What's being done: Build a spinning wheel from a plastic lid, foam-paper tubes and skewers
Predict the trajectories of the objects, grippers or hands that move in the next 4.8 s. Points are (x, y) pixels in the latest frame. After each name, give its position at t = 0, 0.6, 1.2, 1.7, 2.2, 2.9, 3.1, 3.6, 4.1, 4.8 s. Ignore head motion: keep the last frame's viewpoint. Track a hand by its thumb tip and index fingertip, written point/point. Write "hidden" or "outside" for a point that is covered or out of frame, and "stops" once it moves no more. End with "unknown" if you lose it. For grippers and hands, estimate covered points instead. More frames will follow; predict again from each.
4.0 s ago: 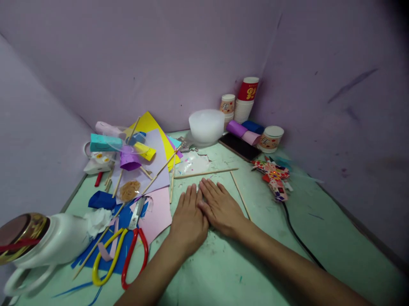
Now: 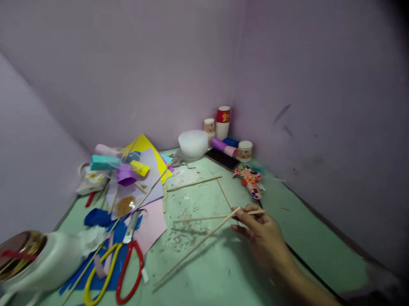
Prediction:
wooden skewer: (217, 217) (230, 231) (237, 227) (216, 237) (240, 216) (189, 257) (191, 255) (223, 243) stops
wooden skewer: (197, 247) (236, 215) (236, 215) (184, 240) (148, 238) (159, 209) stops
right hand: (235, 210)/(244, 212) (264, 240)/(256, 235) (283, 244)/(275, 240) (274, 244)/(253, 239) (285, 233)/(277, 226) (264, 260)/(254, 252) (260, 260)/(251, 249) (267, 191)/(266, 195) (249, 185)/(253, 190) (243, 183)/(240, 179)

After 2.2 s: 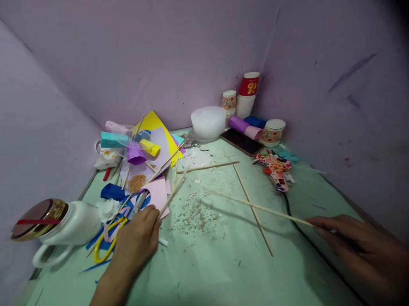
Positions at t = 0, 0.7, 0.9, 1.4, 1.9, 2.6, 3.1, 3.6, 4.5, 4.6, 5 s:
floral-patterned hot glue gun: (275, 167) (275, 167) (275, 167) (275, 167) (274, 161) (268, 162) (272, 161) (275, 161) (259, 167) stops
wooden skewer: (259, 207) (197, 240) (199, 239) (236, 235) stops
wooden skewer: (157, 217) (170, 189) stops
left hand: (160, 219)/(161, 219) (209, 251)/(216, 246) (216, 241)/(221, 238) (221, 176)/(217, 179) (223, 160)/(222, 164) (221, 163)/(221, 165) stops
right hand: (318, 236)/(308, 225) (284, 261)/(273, 249) (279, 259)/(269, 244) (301, 183)/(297, 188) (274, 173)/(279, 179) (268, 170)/(263, 165) (272, 170)/(270, 165) (273, 171)/(273, 170) (255, 176)/(255, 175) stops

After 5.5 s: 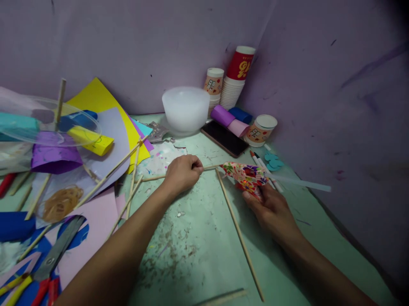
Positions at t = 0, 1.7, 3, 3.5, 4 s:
floral-patterned hot glue gun: (247, 177) (295, 174) (244, 175) (243, 170) hidden
right hand: (244, 190)/(242, 184) (294, 189)/(287, 189) (246, 191)/(249, 192) (243, 186)/(241, 173) unknown

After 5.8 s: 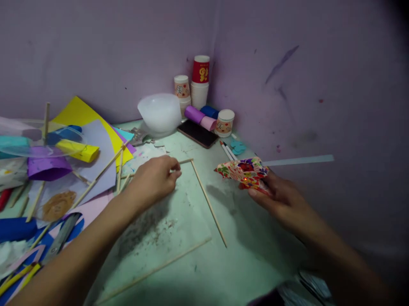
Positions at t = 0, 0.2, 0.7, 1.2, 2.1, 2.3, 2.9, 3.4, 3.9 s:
floral-patterned hot glue gun: (245, 173) (272, 219) (268, 240) (269, 247) (269, 249) (273, 250) (268, 248) (269, 253) (274, 232)
wooden skewer: (157, 269) (158, 276) (179, 277) (176, 278) (169, 276) (165, 278) (163, 282) (166, 281) (172, 279)
left hand: (179, 178)/(179, 179) (176, 247)/(180, 249) (199, 257)/(206, 256) (198, 258)/(203, 258) (194, 259)/(197, 258) (194, 258)/(198, 258) (187, 264)/(197, 264) (189, 263)/(198, 262) (195, 262)/(204, 261)
right hand: (249, 189)/(243, 179) (276, 235)/(261, 222) (277, 256)/(268, 257) (282, 263)/(277, 265) (282, 267)/(279, 270) (286, 268)/(289, 275) (281, 265)/(273, 260) (284, 267)/(281, 267) (282, 250)/(266, 237)

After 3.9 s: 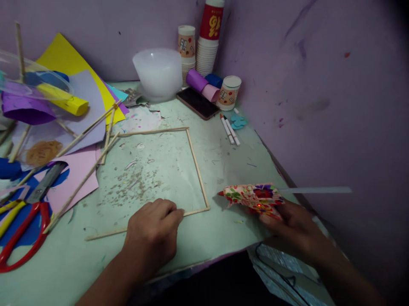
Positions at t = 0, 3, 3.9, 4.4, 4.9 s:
floral-patterned hot glue gun: (255, 198) (208, 149) (201, 138) (140, 188) (116, 220)
wooden skewer: (149, 224) (164, 223) stops
wooden skewer: (83, 181) (99, 187) (105, 185) stops
left hand: (173, 215)/(182, 216) (103, 154)/(104, 167) (110, 158)/(108, 169) (109, 158)/(110, 167) (108, 159)/(111, 166)
right hand: (258, 212)/(246, 203) (206, 162)/(214, 169) (192, 168)/(197, 165) (130, 210)/(139, 192) (122, 235)/(115, 222)

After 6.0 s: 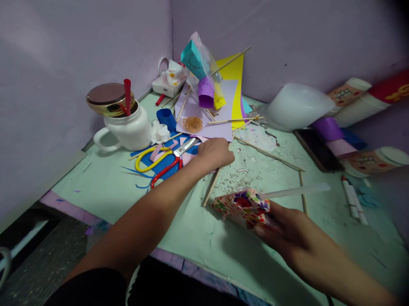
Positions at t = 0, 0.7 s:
floral-patterned hot glue gun: (244, 209) (270, 216)
right hand: (252, 223)/(238, 211) (275, 235)/(259, 216)

